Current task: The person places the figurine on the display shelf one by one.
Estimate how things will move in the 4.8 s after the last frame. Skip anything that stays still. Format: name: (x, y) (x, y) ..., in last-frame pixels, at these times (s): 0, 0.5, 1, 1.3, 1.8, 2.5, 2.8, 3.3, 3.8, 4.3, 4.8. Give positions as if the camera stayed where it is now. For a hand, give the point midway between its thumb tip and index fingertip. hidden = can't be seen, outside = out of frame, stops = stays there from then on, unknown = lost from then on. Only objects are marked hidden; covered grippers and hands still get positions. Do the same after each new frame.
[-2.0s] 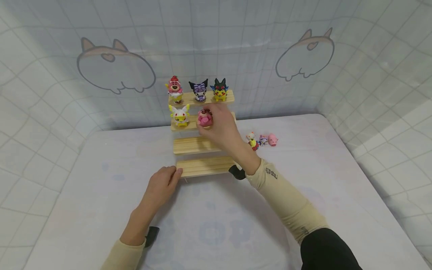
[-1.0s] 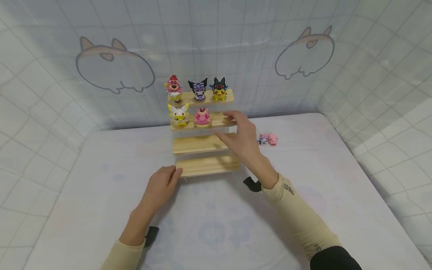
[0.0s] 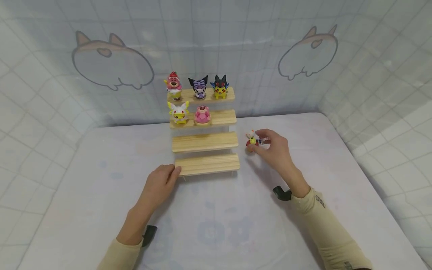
red and yellow parrot figurine: (252, 143) (253, 144) (259, 132) (255, 119) (236, 106) (225, 109) stops
right hand: (248, 141) (245, 145) (250, 132) (247, 118) (228, 106) (216, 111) (217, 112) (241, 118) (261, 121) (273, 128) (268, 136)

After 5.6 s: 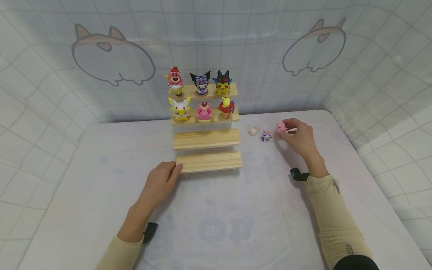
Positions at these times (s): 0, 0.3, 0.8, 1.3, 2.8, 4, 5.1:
light pink pig figurine: (281, 127) (280, 120) (274, 115) (258, 118) (185, 139) stops
right hand: (276, 127) (276, 121) (270, 116) (253, 120) (177, 142) (205, 143) (262, 131)

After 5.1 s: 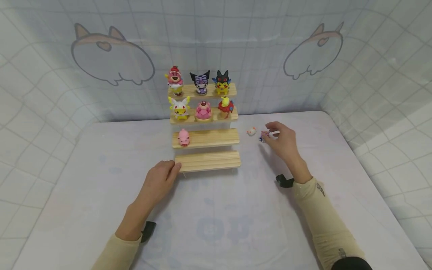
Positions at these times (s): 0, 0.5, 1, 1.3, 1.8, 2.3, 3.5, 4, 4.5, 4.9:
small purple figurine with pink bow: (264, 137) (265, 135) (265, 126) (259, 127) (242, 135) (232, 139) (204, 134) stops
right hand: (260, 131) (259, 133) (259, 124) (253, 125) (235, 134) (223, 139) (194, 134) (196, 135) (204, 136) (218, 135)

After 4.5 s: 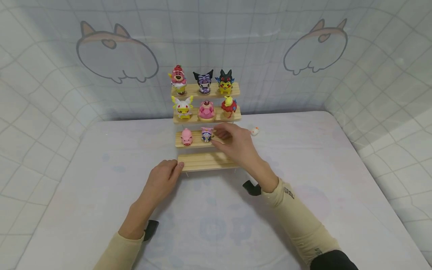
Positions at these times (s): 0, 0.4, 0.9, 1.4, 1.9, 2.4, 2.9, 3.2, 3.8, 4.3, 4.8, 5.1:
right hand: (207, 136) (221, 135) (246, 121) (254, 122) (249, 128) (250, 130) (249, 131) (250, 132) (249, 134) (248, 136) (249, 128) (244, 129)

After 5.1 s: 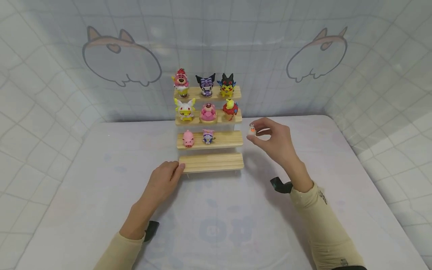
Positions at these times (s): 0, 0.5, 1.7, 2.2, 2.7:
small white chicken figurine: (252, 131) (234, 135) (230, 136) stops
right hand: (245, 132) (226, 136) (222, 136) (222, 138) (234, 136)

